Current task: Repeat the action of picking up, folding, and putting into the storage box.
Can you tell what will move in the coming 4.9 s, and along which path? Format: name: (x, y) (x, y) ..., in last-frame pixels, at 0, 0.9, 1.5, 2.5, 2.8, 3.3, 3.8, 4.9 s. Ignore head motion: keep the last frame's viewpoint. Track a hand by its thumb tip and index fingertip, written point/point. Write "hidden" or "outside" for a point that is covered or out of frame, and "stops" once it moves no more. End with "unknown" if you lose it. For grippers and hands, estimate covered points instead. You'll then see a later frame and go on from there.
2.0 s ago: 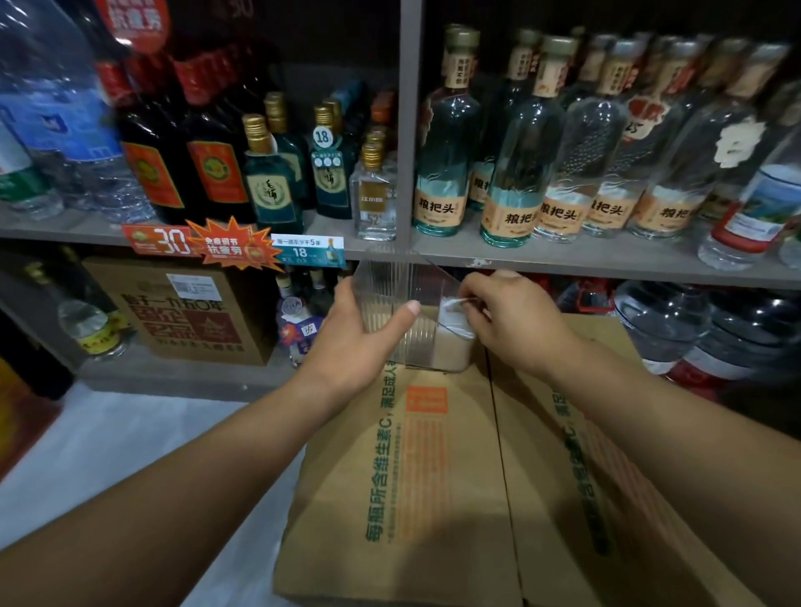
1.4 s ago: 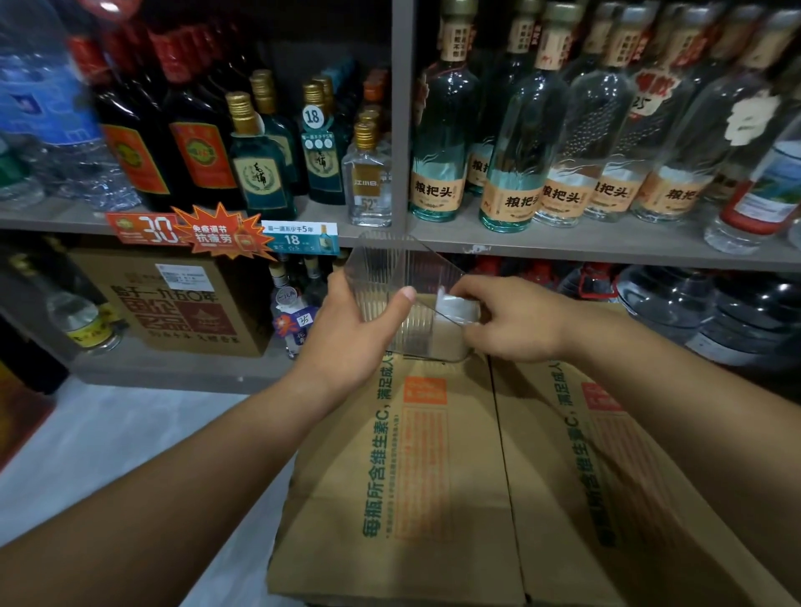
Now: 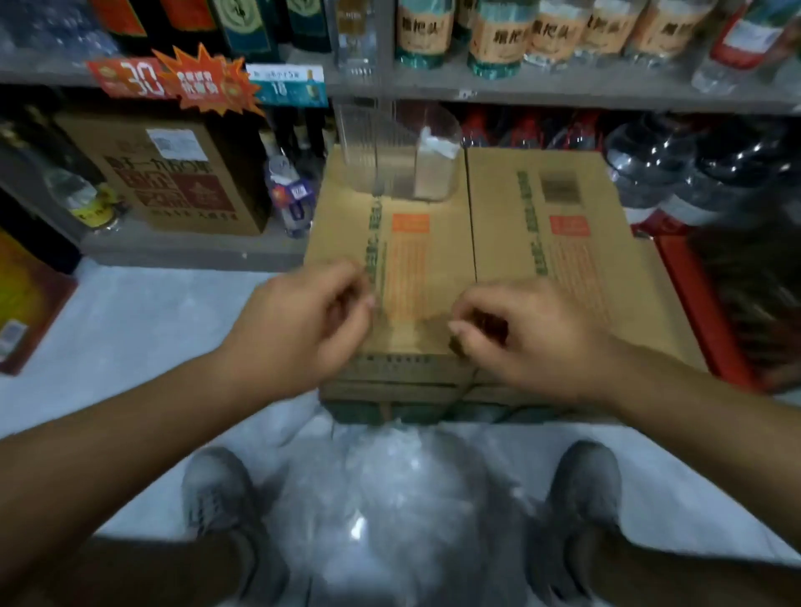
translucent plastic bag with handles: hidden (398, 466) (428, 435) (433, 208) (438, 219) (455, 223) (451, 284) (472, 263)
left hand: (373, 293)/(363, 303) (372, 458)/(369, 462) (385, 421)/(382, 403) (432, 240)/(436, 236) (427, 249)/(434, 240) (420, 213)/(367, 184) (435, 228)/(436, 225) (420, 283)/(408, 286)
right hand: (453, 325)/(455, 331) (422, 459)/(426, 445) (476, 396)/(483, 417) (427, 240)/(442, 215) (449, 226)/(458, 232) (502, 184)/(513, 189) (444, 215)/(450, 182) (494, 178)/(491, 168)

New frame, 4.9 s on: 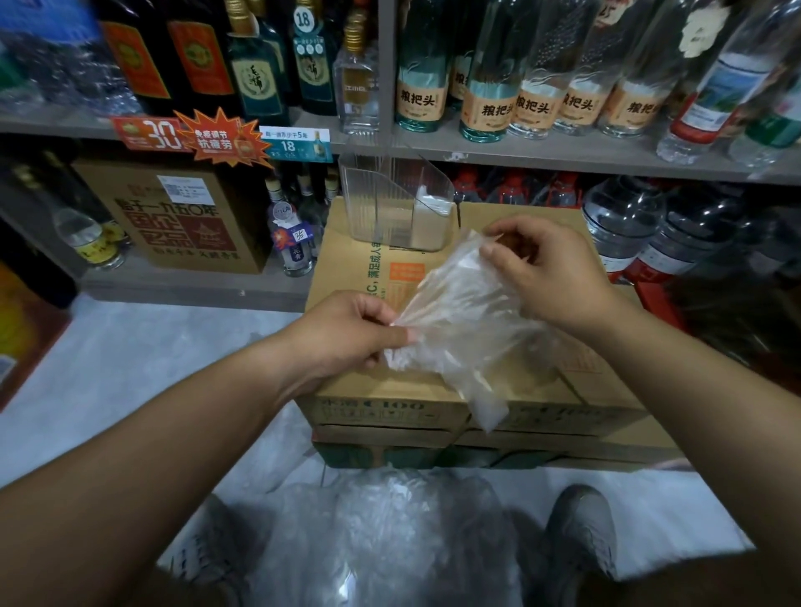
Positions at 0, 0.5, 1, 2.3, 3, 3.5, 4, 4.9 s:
translucent plastic bag with handles: (466, 319) (435, 288) (430, 291) (422, 302) (426, 314) (434, 321) (438, 323) (430, 316)
left hand: (417, 337)/(405, 339) (375, 309)/(365, 308) (349, 309)/(342, 310) (354, 260)/(352, 262) (350, 257)/(346, 264) (359, 264)/(354, 255) (391, 312)/(374, 276) (377, 332)/(365, 275)
right hand: (485, 243)/(482, 233) (476, 355)/(473, 338) (515, 367)/(520, 356) (504, 239)/(508, 241) (530, 261)/(536, 263) (528, 248)/(546, 232) (504, 276)/(507, 265) (481, 329)/(494, 284)

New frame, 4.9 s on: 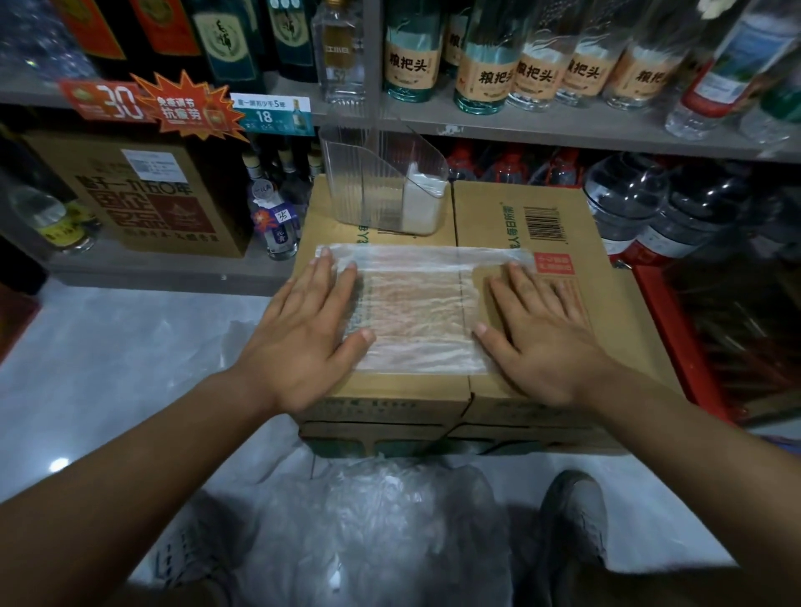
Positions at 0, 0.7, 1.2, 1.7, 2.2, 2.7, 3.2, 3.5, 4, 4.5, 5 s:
translucent plastic bag with handles: (422, 308) (404, 301) (390, 282) (389, 279) (399, 300) (412, 306) (404, 304) (416, 304) (406, 295) (399, 285) (408, 286)
left hand: (364, 326)/(352, 263) (371, 363)/(371, 357) (359, 299)/(336, 272) (333, 268)/(315, 251) (333, 277)/(313, 249) (383, 312)/(380, 264) (384, 316)/(378, 262) (385, 315)/(379, 254) (376, 332)/(364, 313) (334, 271)/(326, 287) (369, 298)/(370, 252)
right hand: (477, 321)/(491, 272) (423, 372)/(430, 357) (443, 282)/(436, 283) (427, 249)/(422, 252) (424, 265)/(416, 265) (424, 270)/(418, 274) (408, 346)/(411, 285) (440, 348)/(443, 310) (438, 318)/(439, 319) (448, 266)/(452, 274) (446, 269)/(451, 277)

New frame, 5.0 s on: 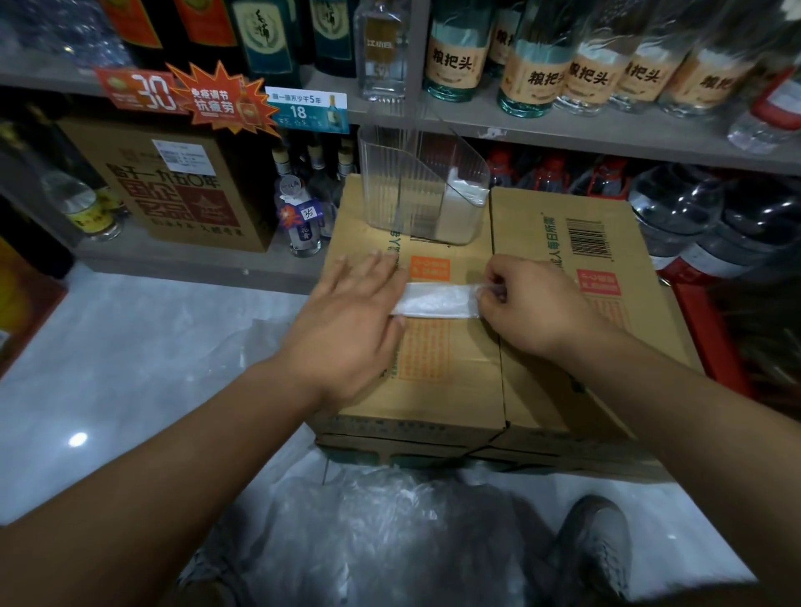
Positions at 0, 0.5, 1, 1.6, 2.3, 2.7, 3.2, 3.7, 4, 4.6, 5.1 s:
translucent plastic bag with handles: (442, 300) (447, 303) (445, 311) (425, 343) (463, 323) (465, 321) (457, 334) (455, 331) (449, 338) (444, 357) (452, 348)
left hand: (401, 312)/(403, 262) (410, 329)/(401, 270) (399, 350)/(391, 289) (363, 415)/(365, 397) (436, 373)/(426, 339) (446, 368)/(435, 346) (430, 348)/(430, 337) (443, 386)/(436, 315) (448, 410)/(431, 323) (423, 401)/(427, 383) (417, 390)/(423, 384)
right hand: (484, 285)/(488, 294) (424, 348)/(427, 288) (461, 349)/(462, 297) (417, 403)/(420, 352) (455, 350)/(446, 336) (489, 282)/(491, 289) (494, 297)/(492, 286) (488, 300)/(483, 284) (469, 339)/(473, 324) (468, 362)/(465, 345) (446, 417)/(448, 379)

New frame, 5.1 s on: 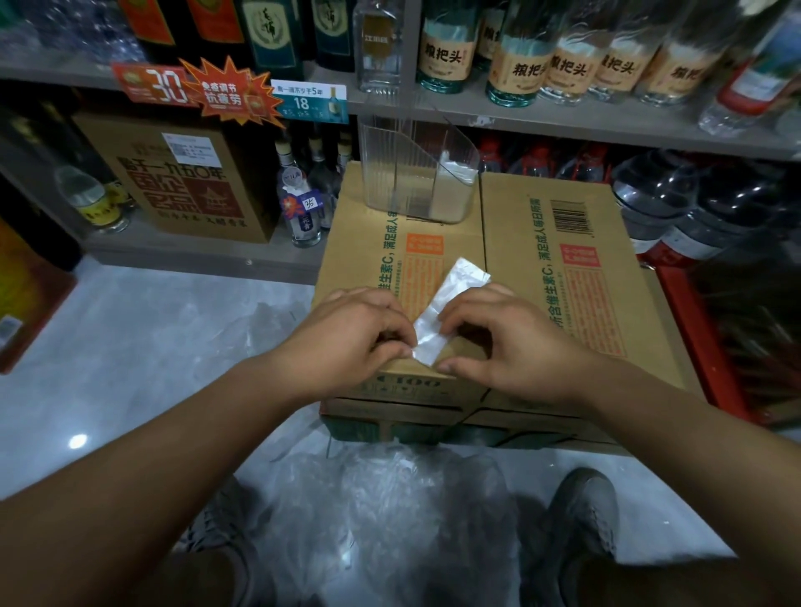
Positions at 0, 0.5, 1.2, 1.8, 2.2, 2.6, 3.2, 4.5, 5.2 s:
translucent plastic bag with handles: (444, 308) (451, 295) (449, 296) (453, 294) (453, 325) (453, 361) (458, 341) (461, 143) (455, 168)
left hand: (414, 348)/(419, 343) (434, 321)/(431, 316) (440, 310)/(437, 301) (460, 326)/(441, 283) (450, 361)/(446, 322) (437, 395)/(435, 358) (450, 370)/(442, 332) (413, 177)/(363, 131) (416, 193)/(377, 146)
right hand: (439, 366)/(441, 337) (452, 327)/(451, 328) (460, 291)/(465, 281) (465, 282)/(458, 258) (461, 308)/(457, 305) (454, 337)/(448, 319) (467, 348)/(465, 345) (474, 139)/(468, 139) (459, 169)/(453, 165)

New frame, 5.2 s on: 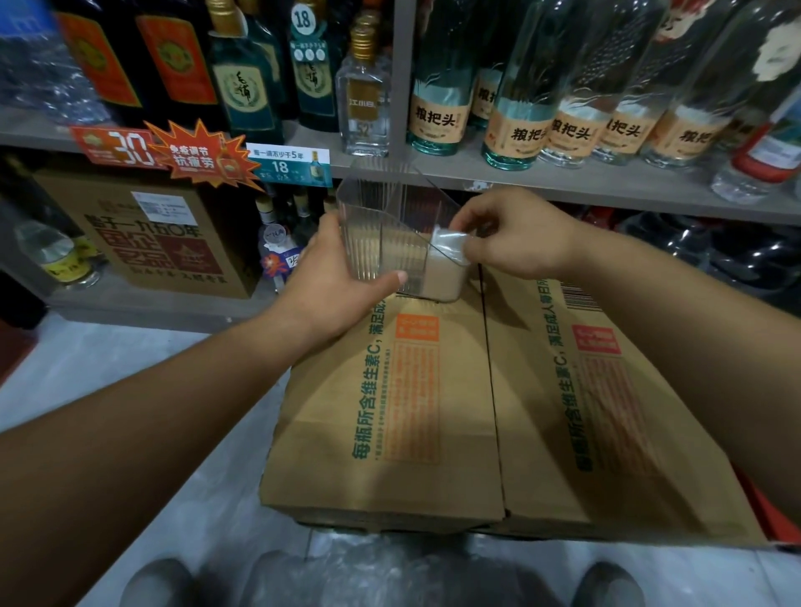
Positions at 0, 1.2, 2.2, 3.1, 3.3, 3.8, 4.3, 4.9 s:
translucent plastic bag with handles: (451, 245) (452, 250) hidden hidden (457, 260) stops
crumpled translucent plastic bag: hidden hidden hidden outside (500, 605) (506, 504) (530, 461) (533, 446)
left hand: (406, 276)/(362, 219) (386, 277)/(350, 238) outside/(422, 563) outside (405, 540)/(394, 548) (428, 394)/(422, 400) (466, 440)/(461, 405) (451, 422)/(453, 412)
right hand: (456, 246)/(449, 241) (449, 286)/(454, 228) (483, 598)/(496, 558) (545, 564)/(563, 588) (581, 498)/(596, 515) (479, 419)/(486, 363) (526, 352)/(532, 373) (539, 304)/(545, 337)

